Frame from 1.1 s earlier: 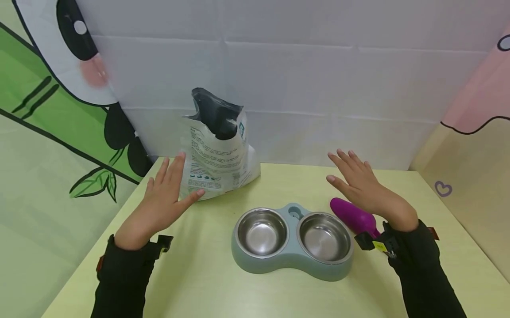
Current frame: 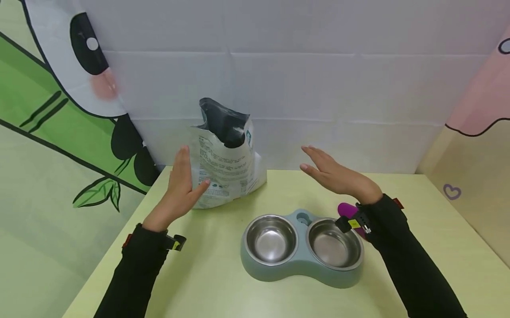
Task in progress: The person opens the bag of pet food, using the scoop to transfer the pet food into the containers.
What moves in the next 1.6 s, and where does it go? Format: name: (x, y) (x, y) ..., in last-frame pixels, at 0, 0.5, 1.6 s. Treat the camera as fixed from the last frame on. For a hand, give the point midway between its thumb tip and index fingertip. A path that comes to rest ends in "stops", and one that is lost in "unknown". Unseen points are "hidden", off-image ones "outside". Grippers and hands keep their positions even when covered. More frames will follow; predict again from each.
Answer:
left hand: (192, 163) (190, 148) (185, 140)
right hand: (296, 157) (285, 151) (270, 124)

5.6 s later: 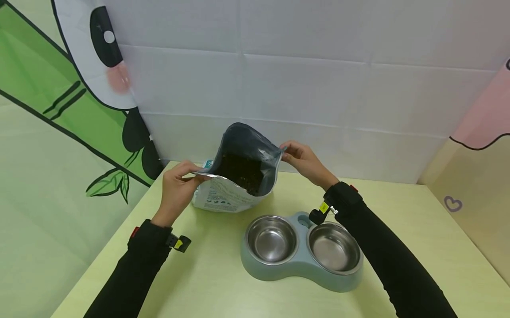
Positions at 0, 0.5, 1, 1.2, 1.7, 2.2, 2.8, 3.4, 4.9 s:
white and teal pet food bag: (236, 173) (235, 179) (235, 184) (235, 185) (236, 189) (236, 191) (240, 190) stops
left hand: (201, 175) (199, 182) (198, 190) (198, 192) (202, 196) (201, 201) (205, 198) stops
right hand: (272, 156) (273, 163) (274, 170) (275, 173) (277, 178) (279, 181) (302, 175) (329, 182) (371, 209)

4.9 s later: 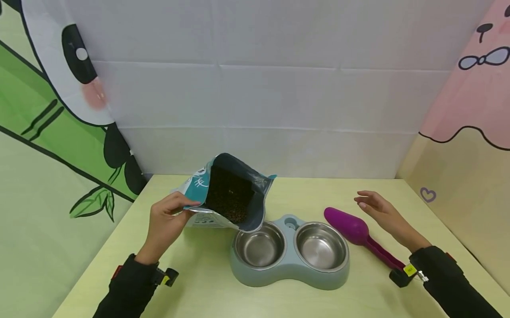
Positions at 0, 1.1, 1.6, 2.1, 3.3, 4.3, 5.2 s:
purple plastic scoop: (356, 231) (356, 231) (356, 231) (356, 230) (360, 222) (355, 209) (340, 192)
right hand: (351, 200) (361, 229) (359, 240) (359, 244) (363, 237) (360, 226) (354, 212)

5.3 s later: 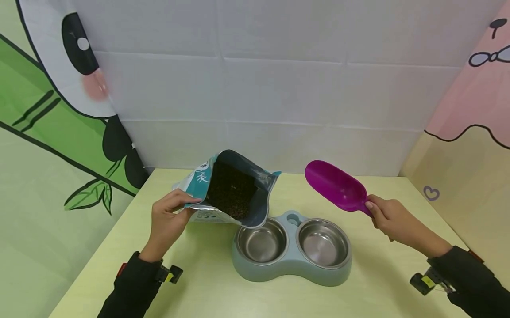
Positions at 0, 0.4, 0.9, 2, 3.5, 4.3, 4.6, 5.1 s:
purple plastic scoop: (350, 195) (347, 193) (335, 196) (304, 189) (273, 181) (251, 181) (242, 180) (251, 177)
left hand: (191, 202) (192, 201) (191, 202) (197, 199) (198, 198) (194, 198) (194, 200) (201, 194)
right hand: (357, 210) (356, 210) (344, 209) (314, 196) (287, 188) (269, 184) (261, 184) (251, 184)

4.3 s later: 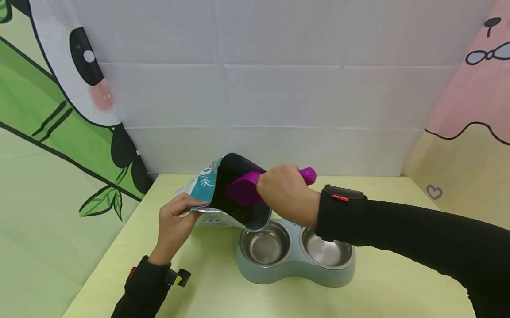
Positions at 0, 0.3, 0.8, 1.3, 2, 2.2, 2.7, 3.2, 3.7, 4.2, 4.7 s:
purple plastic scoop: (253, 187) (245, 187) (254, 183) (250, 185) (249, 195) (249, 196) (248, 201) (245, 201) (245, 198) stops
right hand: (272, 191) (264, 190) (254, 190) (248, 193) (245, 199) (246, 198) (247, 197) (241, 196) (242, 195) (244, 193) (246, 193)

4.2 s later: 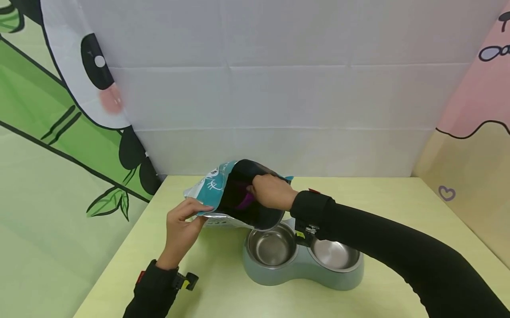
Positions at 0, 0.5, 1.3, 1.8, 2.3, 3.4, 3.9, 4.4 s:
purple plastic scoop: (247, 197) (248, 197) (245, 197) (248, 197) (254, 196) (262, 191) (265, 193) (267, 193)
right hand: (247, 195) (250, 195) (247, 195) (252, 197) (259, 197) (274, 194) (277, 195) (280, 195)

